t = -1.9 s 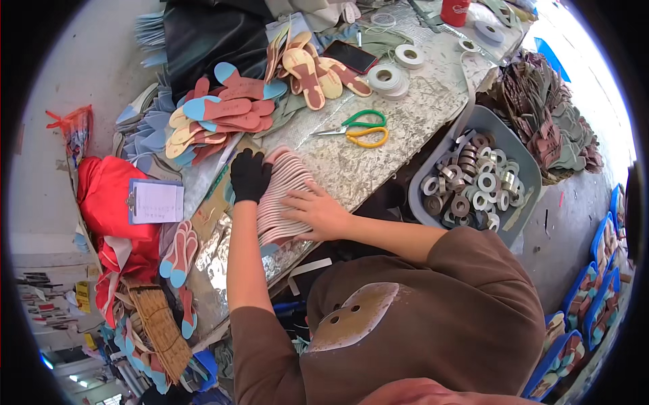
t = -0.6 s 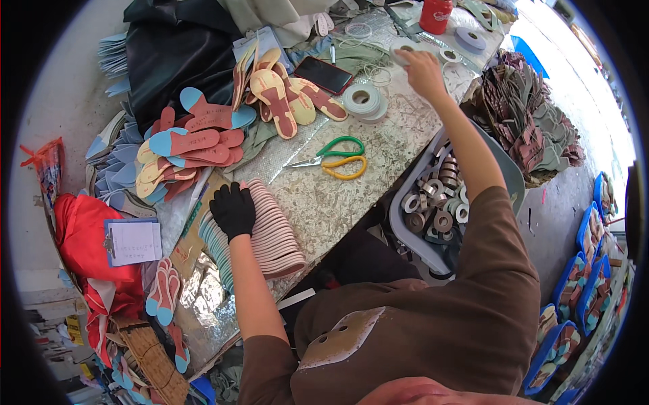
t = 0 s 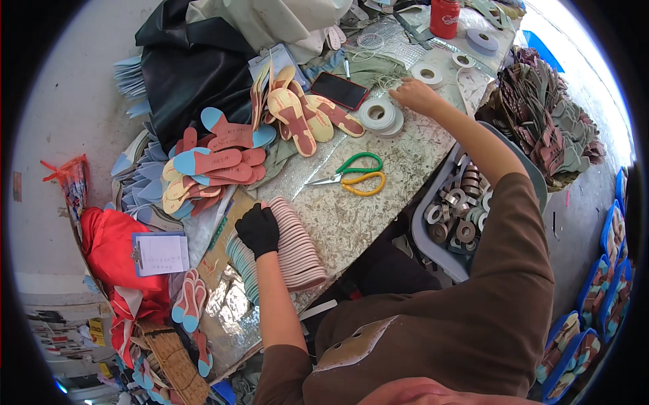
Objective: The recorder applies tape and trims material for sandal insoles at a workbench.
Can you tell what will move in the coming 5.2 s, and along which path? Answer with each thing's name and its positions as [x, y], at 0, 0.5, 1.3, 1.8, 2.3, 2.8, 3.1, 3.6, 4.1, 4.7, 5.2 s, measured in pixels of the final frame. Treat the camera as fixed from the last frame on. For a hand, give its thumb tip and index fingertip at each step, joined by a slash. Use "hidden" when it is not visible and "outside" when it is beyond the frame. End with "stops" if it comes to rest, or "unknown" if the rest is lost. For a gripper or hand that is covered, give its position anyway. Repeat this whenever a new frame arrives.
stack of pink and blue insoles: [284, 248] [284, 249] [281, 251] [282, 250] [287, 244] [289, 242] [293, 241] [290, 239] [276, 267] [279, 259] [297, 268]
thin white rubber band: [389, 85] [380, 67] [358, 45] [248, 195] [264, 194] [280, 196] [296, 213] [286, 255] [284, 270] stops
left hand: [263, 203]/[262, 211] [264, 204]/[262, 213] [268, 206]/[262, 210] [267, 197]/[247, 190] [263, 193]/[256, 187] [271, 193]/[266, 198] [273, 195]/[271, 199] [264, 195]/[264, 198] [213, 267]/[222, 248] [300, 309]/[314, 297] [316, 306]/[316, 294]
right hand: [401, 96]/[395, 93] [394, 75]/[388, 70] [364, 42]/[362, 36] [256, 189]/[250, 185] [275, 191]/[283, 184] [278, 184]/[306, 194] [311, 220]/[336, 231] [308, 321]/[297, 292] [227, 274]/[214, 243] [254, 244]/[257, 212] [285, 249]/[283, 222]

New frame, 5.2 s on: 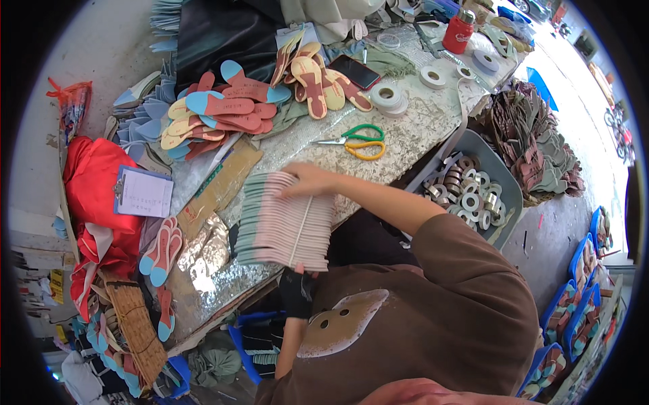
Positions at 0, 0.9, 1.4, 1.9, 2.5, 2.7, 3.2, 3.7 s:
stack of pink and blue insoles: [286, 223] [312, 208] [306, 211] [324, 194] [281, 263] [279, 256] [282, 317] [264, 343]
left hand: [298, 266]/[299, 256] [290, 245]/[255, 222] [286, 252]/[243, 227] [280, 278]/[250, 243] [281, 311]/[242, 307] [274, 308]/[237, 294] [242, 339]/[248, 305] [245, 365]/[247, 340]
right hand: [280, 197]/[281, 176] [330, 210]/[318, 185] [332, 204]/[320, 166] [375, 148]/[355, 141] [318, 242]/[306, 223] [319, 234]/[306, 216] [268, 303]/[253, 286] [242, 295]/[233, 288]

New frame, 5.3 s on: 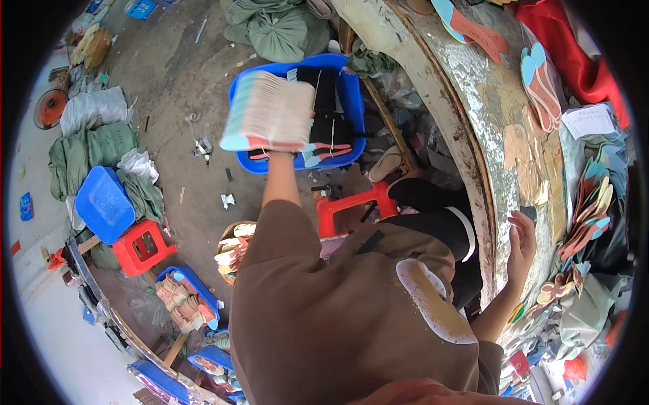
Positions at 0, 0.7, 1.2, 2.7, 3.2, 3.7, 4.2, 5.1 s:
stack of pink and blue insoles: [269, 113] [270, 94] stops
long pale pink tape strip: hidden hidden hidden [480, 350] [487, 349] [485, 338] [459, 315] [454, 309]
left hand: [279, 107]/[296, 111] [354, 173]/[355, 188] [449, 216]/[455, 199] [400, 154]/[408, 143] [473, 296]/[482, 285] [474, 318]/[470, 313] [445, 296]/[448, 285] [459, 287]/[456, 277]
right hand: [513, 227]/[516, 213] [493, 242]/[500, 227] [505, 297]/[516, 289] [476, 349]/[474, 343] [485, 347]/[485, 340] [489, 342]/[491, 332] [485, 351]/[488, 346] [482, 336]/[483, 335]

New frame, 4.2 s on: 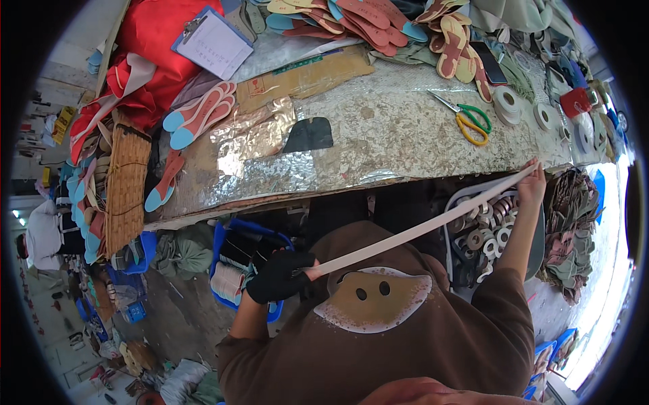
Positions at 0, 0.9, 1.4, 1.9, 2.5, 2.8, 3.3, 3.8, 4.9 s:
long pale pink tape strip: [426, 227] [411, 234] [315, 226] [407, 216] [381, 230] [365, 223] [390, 218] [340, 238] [417, 212]
green and yellow scissors: [465, 118] [465, 118] [465, 118] [465, 118] [467, 122] [423, 174] [350, 220] [363, 208] [434, 122]
left hand: [317, 276]/[316, 266] [332, 250]/[332, 244] [272, 232]/[274, 233] [313, 203]/[328, 202] [318, 202]/[320, 199] [295, 200]/[301, 201] [299, 213]/[305, 214] [248, 243]/[254, 246] [314, 204]/[317, 180]
right hand: [540, 166]/[535, 159] [500, 180]/[501, 176] [334, 222]/[341, 223] [356, 216]/[357, 214] [481, 125]/[476, 112] [422, 186]/[417, 141] [348, 253]/[337, 205] [363, 225]/[356, 189] [327, 201]/[330, 190]

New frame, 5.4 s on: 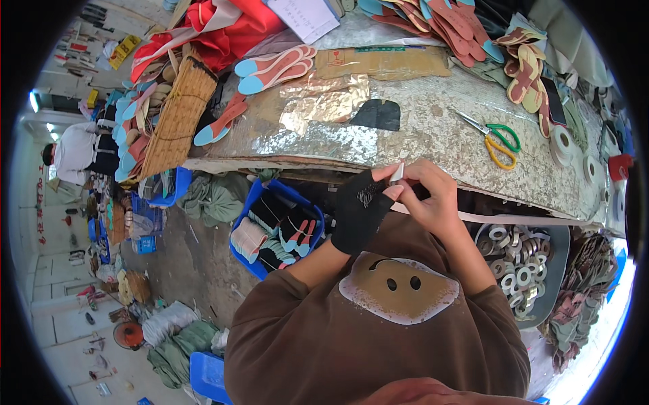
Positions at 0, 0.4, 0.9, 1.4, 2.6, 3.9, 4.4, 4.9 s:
long pale pink tape strip: [472, 218] [467, 227] [520, 267] [541, 275] [491, 198] [454, 196] [427, 175] [429, 176]
white tape backing strip: hidden hidden [381, 220] [393, 224] [404, 211] stops
red insole with blue tip: hidden hidden hidden hidden [447, 47] [401, 130] [416, 138] [421, 139]
red insole with blue tip: hidden hidden hidden hidden [459, 29] [438, 84] stops
left hand: [389, 184]/[392, 163] [380, 203]/[379, 193] [287, 209]/[291, 216] [292, 229]/[292, 231] [437, 47]/[452, 32] [368, 115]/[364, 101] [397, 126]/[398, 116] [402, 126]/[403, 110]
right hand: [399, 182]/[405, 177] [418, 200]/[417, 196] unknown

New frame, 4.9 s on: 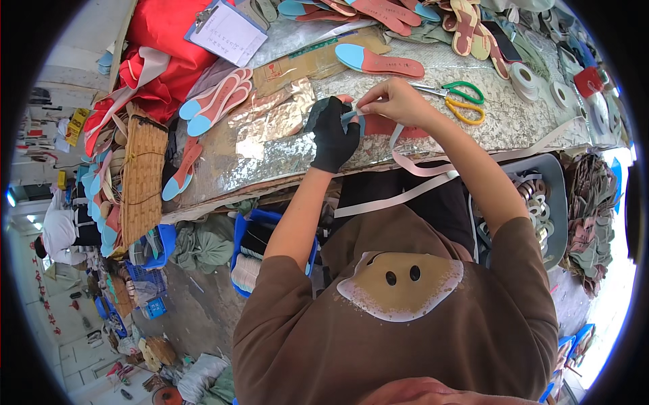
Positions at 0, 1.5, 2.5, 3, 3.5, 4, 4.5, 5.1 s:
long pale pink tape strip: [400, 158] [438, 165] [411, 157] [409, 168] [402, 164] [407, 164] [413, 166] [436, 133]
red insole with blue tip: [379, 124] [392, 129] [401, 142] [405, 144] [400, 141] [398, 130] stops
left hand: [356, 117]/[352, 101] [388, 127]/[387, 126] [394, 144]/[395, 142] [394, 142]/[394, 139] [394, 136]/[393, 134] [393, 127]/[391, 126] stops
right hand: [366, 111]/[361, 105] [418, 124]/[415, 120] [409, 169]/[420, 166] [416, 149]/[417, 138] [414, 145]/[407, 131] [412, 137]/[407, 131] [395, 197]/[400, 191] [441, 123]/[437, 132]

